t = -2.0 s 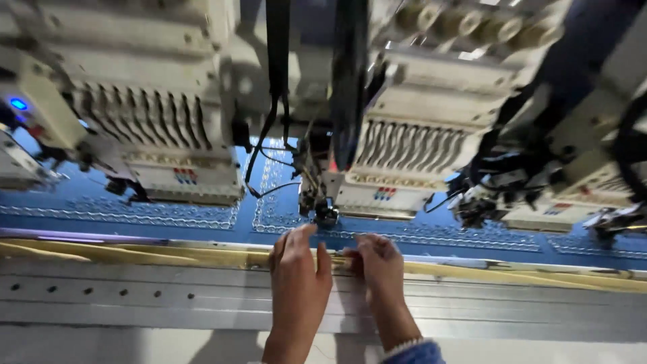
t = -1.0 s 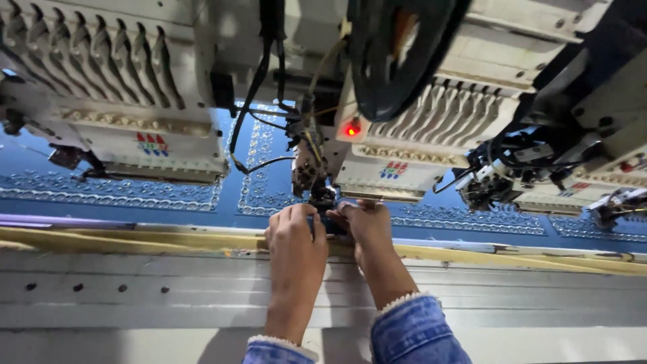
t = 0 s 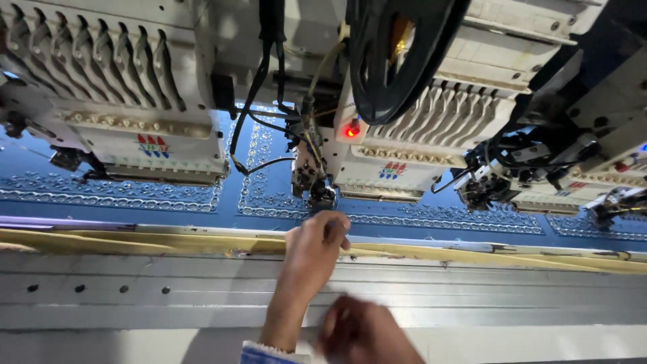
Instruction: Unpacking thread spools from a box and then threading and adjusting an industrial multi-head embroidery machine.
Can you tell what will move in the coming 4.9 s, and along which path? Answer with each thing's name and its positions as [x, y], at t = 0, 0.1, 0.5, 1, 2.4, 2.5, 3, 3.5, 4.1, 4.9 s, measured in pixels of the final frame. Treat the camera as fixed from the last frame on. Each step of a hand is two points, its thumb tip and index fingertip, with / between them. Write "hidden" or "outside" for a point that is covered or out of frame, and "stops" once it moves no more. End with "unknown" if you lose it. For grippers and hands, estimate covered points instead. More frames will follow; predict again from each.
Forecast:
thin embroidery thread: [344, 243] [336, 236] [334, 229] [334, 230] [333, 217] [331, 216] [341, 229] [349, 202] [342, 172] hidden
left hand: [338, 222]/[343, 223] [328, 220]/[335, 219] [308, 265]/[312, 268] [300, 227]/[310, 236] [294, 228]/[309, 229] [294, 226]/[309, 228] [310, 233]/[320, 236] [318, 221]/[329, 224] [315, 247]/[310, 238] [318, 233]/[318, 229]
right hand: [328, 330]/[333, 334] [332, 341]/[329, 341] [339, 223]/[334, 214] [343, 286]/[340, 292] [342, 216]/[345, 212] [343, 222]/[343, 212] [353, 216]/[356, 244] [364, 182]/[354, 184] [385, 98]/[390, 102] outside

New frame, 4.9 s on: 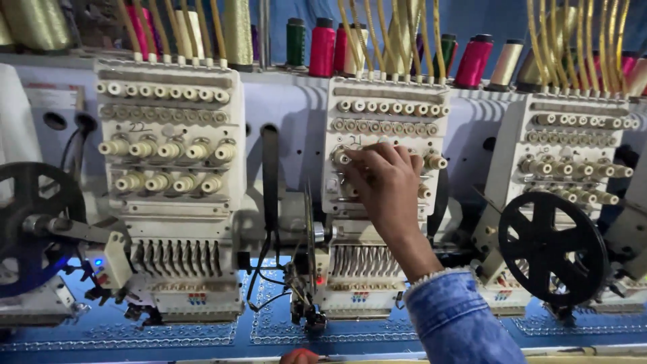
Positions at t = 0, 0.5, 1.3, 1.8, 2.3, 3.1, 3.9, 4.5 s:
right hand: [342, 169]/[349, 155] [354, 126]/[362, 104] [329, 113]/[350, 98] [353, 125]/[355, 98] [360, 118]/[368, 89] [393, 156]/[393, 132] [342, 362]/[337, 360] outside

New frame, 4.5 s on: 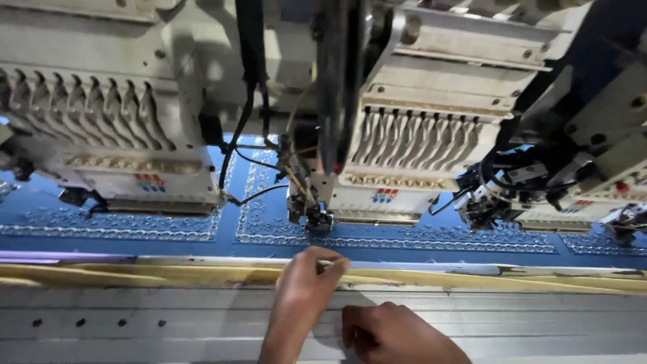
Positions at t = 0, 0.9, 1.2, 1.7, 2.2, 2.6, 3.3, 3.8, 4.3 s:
thin embroidery thread: [346, 268] [338, 247] [332, 242] [339, 246] [334, 251] [326, 241] [328, 233] stops
left hand: [347, 263]/[338, 262] [330, 249]/[325, 250] [315, 233]/[312, 240] [333, 240]/[330, 262] [330, 248]/[324, 252] [304, 228]/[301, 245] [317, 237]/[309, 242] stops
right hand: [361, 347]/[358, 344] [351, 250]/[347, 254] [349, 249]/[345, 251] [349, 249]/[342, 255] [342, 254]/[336, 258] [348, 252]/[342, 254] [339, 230]/[346, 231] stops

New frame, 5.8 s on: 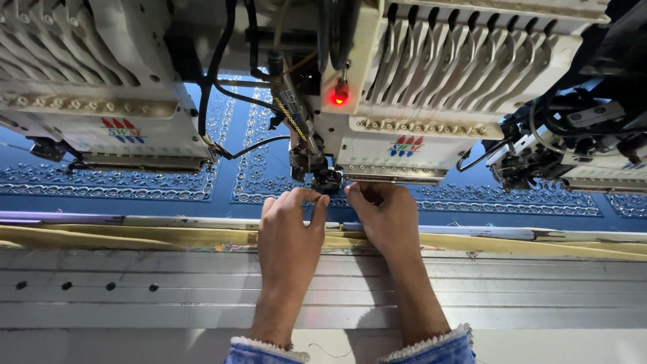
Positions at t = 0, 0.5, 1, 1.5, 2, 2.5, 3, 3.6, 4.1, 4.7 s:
thin embroidery thread: [339, 192] [338, 191] [340, 191] [343, 186] [345, 182] [346, 183] [345, 179] [328, 187] [312, 193] [318, 233]
left hand: [326, 199]/[317, 202] [326, 199]/[316, 203] [325, 199]/[317, 201] [331, 194]/[328, 178] [339, 186]/[333, 179] [336, 183]/[331, 176] [341, 184]/[335, 184] [307, 182]/[303, 180] [288, 193]/[287, 189] [281, 302]/[295, 298]
right hand: [350, 189]/[357, 192] [351, 188]/[358, 192] [351, 187]/[358, 190] [352, 186]/[360, 189] [356, 184]/[362, 189] [358, 184]/[364, 192] [358, 184]/[364, 193] [350, 204]/[354, 189] [360, 199]/[357, 182] [364, 208]/[350, 187]

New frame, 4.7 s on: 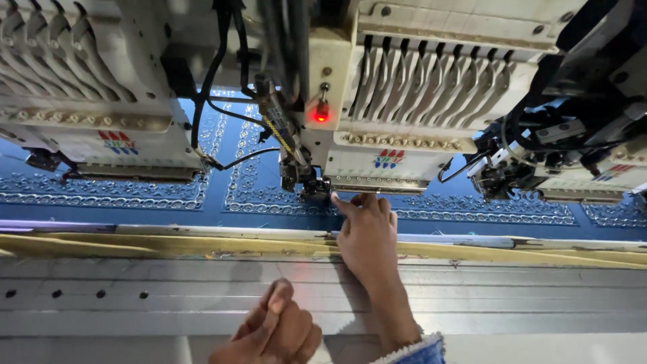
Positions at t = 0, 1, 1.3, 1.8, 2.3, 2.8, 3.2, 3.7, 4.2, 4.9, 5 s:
thin embroidery thread: [303, 243] [308, 230] [326, 224] [319, 217] [328, 208] [324, 209] [308, 215] [299, 212] [315, 215] [300, 205] [300, 206]
left hand: [267, 310]/[280, 306] [282, 264]/[274, 272] [308, 279]/[298, 290] [312, 260]/[306, 251] [313, 240]/[327, 271] [312, 237]/[322, 264] [289, 228]/[297, 256] [287, 228]/[294, 257] [300, 229]/[334, 234] [288, 220]/[294, 251] [288, 220]/[297, 251]
right hand: [351, 219]/[338, 198] [349, 221]/[337, 198] [341, 217]/[339, 197] [334, 205]/[338, 217] [362, 182]/[349, 183] [347, 194]/[337, 196] [399, 120]/[395, 105] [377, 104]/[377, 73] [348, 221]/[342, 218] [388, 63]/[393, 53] [386, 60]/[390, 51]

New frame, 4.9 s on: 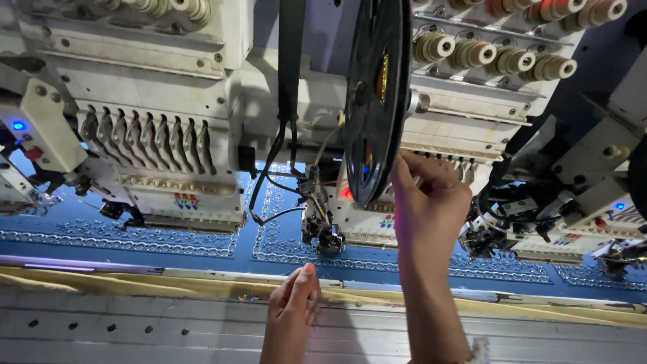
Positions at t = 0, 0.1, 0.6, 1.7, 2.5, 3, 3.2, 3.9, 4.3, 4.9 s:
left hand: [307, 267]/[311, 295] [308, 268]/[314, 295] [301, 267]/[307, 290] outside unknown
right hand: [394, 159]/[397, 152] [393, 157]/[395, 150] [397, 167]/[399, 168] outside unknown

